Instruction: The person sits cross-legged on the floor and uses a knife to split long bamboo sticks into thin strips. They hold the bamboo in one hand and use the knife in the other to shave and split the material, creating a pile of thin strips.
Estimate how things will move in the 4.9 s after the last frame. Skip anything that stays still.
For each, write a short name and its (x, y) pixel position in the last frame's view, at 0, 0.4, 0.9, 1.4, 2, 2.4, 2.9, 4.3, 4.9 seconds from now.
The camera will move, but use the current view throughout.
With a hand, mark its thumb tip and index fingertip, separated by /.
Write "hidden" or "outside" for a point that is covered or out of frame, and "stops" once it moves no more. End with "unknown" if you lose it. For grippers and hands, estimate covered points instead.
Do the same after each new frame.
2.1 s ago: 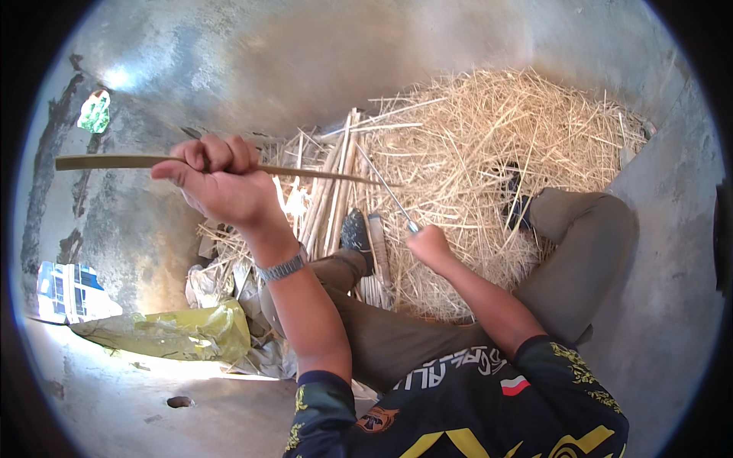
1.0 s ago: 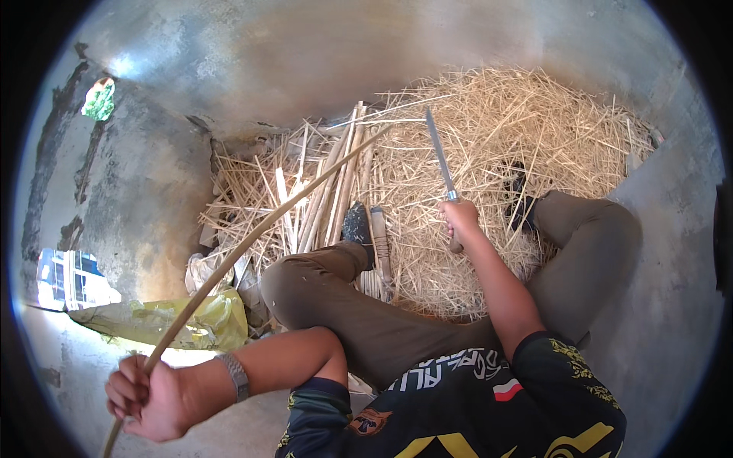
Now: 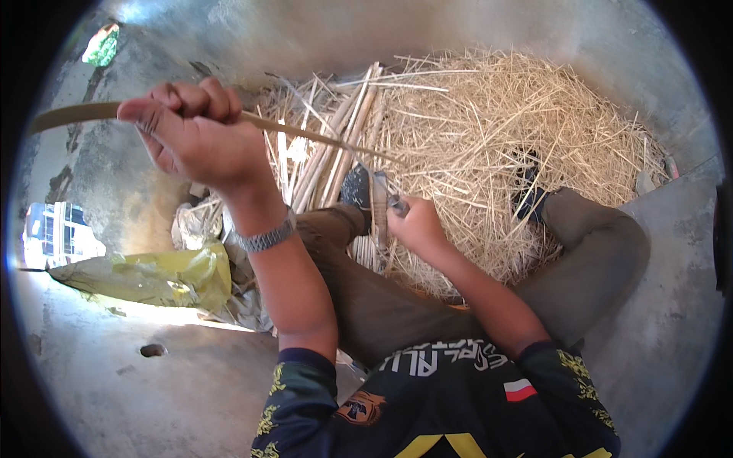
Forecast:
long thin bamboo strip: (250, 119) (255, 129) (261, 137) (274, 123) (264, 159) (264, 233) (259, 128) (339, 89) (360, 88)
long knife with curved wooden handle: (381, 184) (390, 178) (390, 189) (362, 167) (417, 175) (481, 169) (398, 151) (429, 161) (446, 179)
left hand: (117, 115)/(179, 105) (129, 128)/(182, 125) (115, 139)/(169, 129) (145, 124)/(201, 100) (49, 326)/(82, 295) (88, 396)/(110, 384) (143, 148)/(199, 131) (199, 66)/(287, 64) (220, 55)/(305, 64)
right hand: (393, 211)/(401, 219) (407, 215)/(409, 219) (398, 214)/(405, 221) (391, 206)/(397, 206) (419, 185)/(420, 187) (474, 193)/(474, 197) (413, 197)/(419, 204) (436, 210)/(440, 217) (447, 214)/(448, 219)

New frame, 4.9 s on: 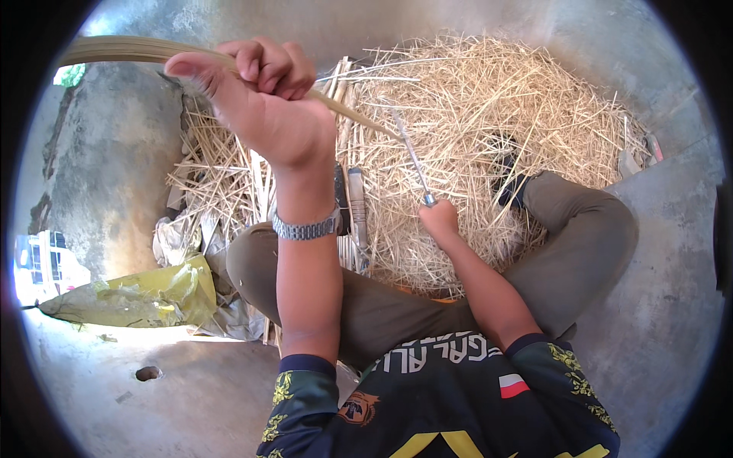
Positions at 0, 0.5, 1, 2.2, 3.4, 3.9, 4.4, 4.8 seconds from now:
long thin bamboo strip: (312, 93) (295, 106) (228, 186) (186, 219) (439, 88) (337, 232) (251, 255) (158, 288)
long knife with curved wooden handle: (419, 172) (360, 149) (317, 149) (356, 108) outside (526, 95) (568, 113) (560, 110)
left hand: (158, 80)/(252, 73) (202, 53)/(243, 95) unknown
right hand: (423, 207)/(425, 211) (388, 197)/(394, 200) (383, 181)/(394, 185) (375, 209)/(357, 195) (473, 19)/(449, 50) (510, 109)/(523, 120) (551, 114)/(562, 127) (547, 112)/(558, 127)

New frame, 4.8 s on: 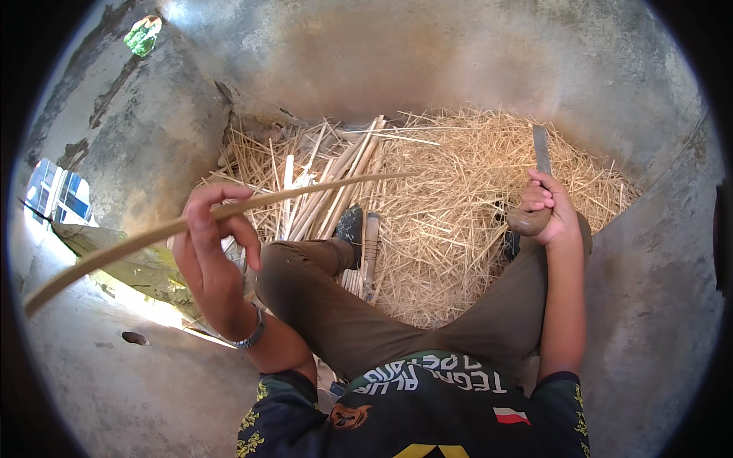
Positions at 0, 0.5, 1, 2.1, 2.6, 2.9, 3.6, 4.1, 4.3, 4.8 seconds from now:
long thin bamboo strip: (252, 204) (239, 161) (267, 89) (333, 89) (373, 108) (357, 104) (330, 104) (327, 101) (328, 100) (325, 106)
long knife with curved wooden handle: (543, 167) (562, 183) (566, 188) (559, 187) (491, 170) (415, 208) (417, 188) (416, 223) (417, 223) (409, 222)
left hand: (182, 207)/(241, 193) (153, 123)/(207, 117) (193, 32)/(242, 38) (282, 31)/(309, 29) (319, 38)/(349, 57) (295, 51)/(326, 67) (275, 63)/(301, 79) (279, 67)/(312, 91) (276, 66)/(307, 91) (269, 69)/(298, 92)
right hand: (533, 169)/(541, 181) (552, 184)/(561, 195) (557, 188)/(568, 201) (547, 194)/(553, 203) (455, 211)/(456, 228) (407, 258)/(415, 275) (414, 251)/(422, 267) (413, 259)/(415, 268) (413, 259)/(417, 269) (406, 259)/(410, 275)

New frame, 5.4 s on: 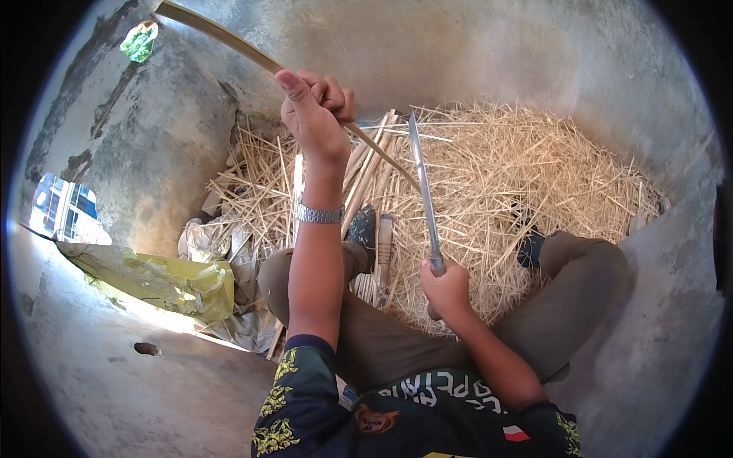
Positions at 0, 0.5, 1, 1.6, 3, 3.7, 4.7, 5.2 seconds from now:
long thin bamboo strip: (338, 118) (340, 116) (337, 117) (313, 119) (357, 110) (352, 114) (334, 118) (343, 98)
long knife with curved wooden handle: (428, 212) (421, 224) (424, 222) (423, 215) (427, 210) (474, 197) (420, 215) (432, 216)
left hand: (271, 76)/(312, 100) (273, 77)/(315, 101) (270, 77)/(310, 100) (250, 88)/(289, 106) (313, 74)/(347, 104) (288, 76)/(329, 108) (277, 81)/(315, 107) (311, 71)/(350, 100)
right hand: (427, 264)/(430, 280) (425, 268)/(432, 282) (424, 264)/(430, 281) (423, 263)/(430, 278) (431, 259)/(437, 271) (448, 245)/(450, 259) (426, 269)/(434, 280) (433, 261)/(443, 272)

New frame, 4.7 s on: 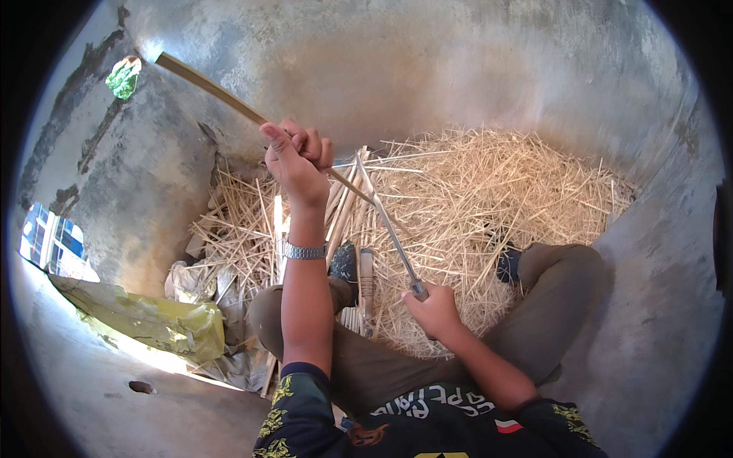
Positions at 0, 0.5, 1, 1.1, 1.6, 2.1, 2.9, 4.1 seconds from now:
long thin bamboo strip: (313, 159) (320, 141) (323, 136) (322, 132) (366, 89) (333, 102) (293, 212) (311, 206)
long knife with curved wooden handle: (397, 244) (408, 246) (429, 219) (418, 218) (404, 232) (407, 234) (401, 259) (407, 258)
left hand: (261, 126)/(296, 150) (291, 117)/(326, 142) (301, 109)/(335, 138) (300, 107)/(333, 138) (337, 56)/(360, 93) (307, 74)/(337, 102) (274, 205)/(309, 212) (295, 202)/(330, 212)
right hand: (408, 294)/(417, 304) (415, 287)/(426, 296) (418, 283)/(426, 298) (410, 284)/(419, 298) (387, 291)/(391, 307) (404, 284)/(417, 299) (412, 290)/(420, 302) (416, 296)/(425, 302)

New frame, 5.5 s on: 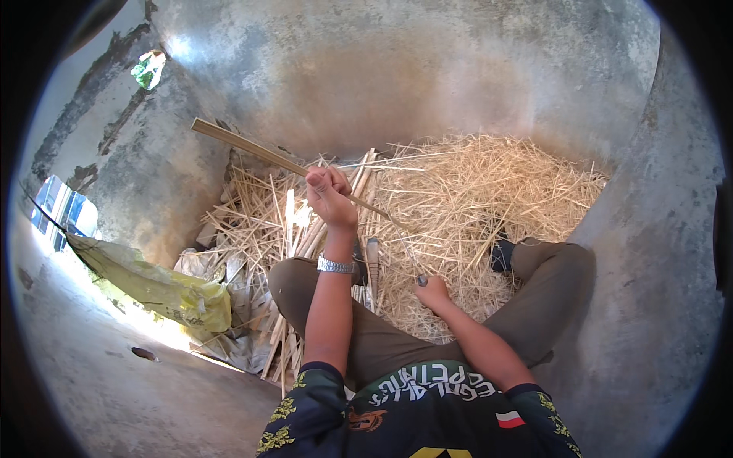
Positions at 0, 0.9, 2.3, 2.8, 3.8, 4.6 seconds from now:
long knife with curved wooden handle: (416, 263) (389, 257) stops
left hand: (308, 178)/(329, 184) (318, 171)/(341, 178) (320, 174)/(341, 185) (330, 173)/(351, 181) stops
right hand: (415, 286)/(420, 291) (538, 384)/(322, 376) outside/(618, 384) (436, 239)/(367, 201) (390, 435)/(263, 445) (385, 434)/(281, 407)

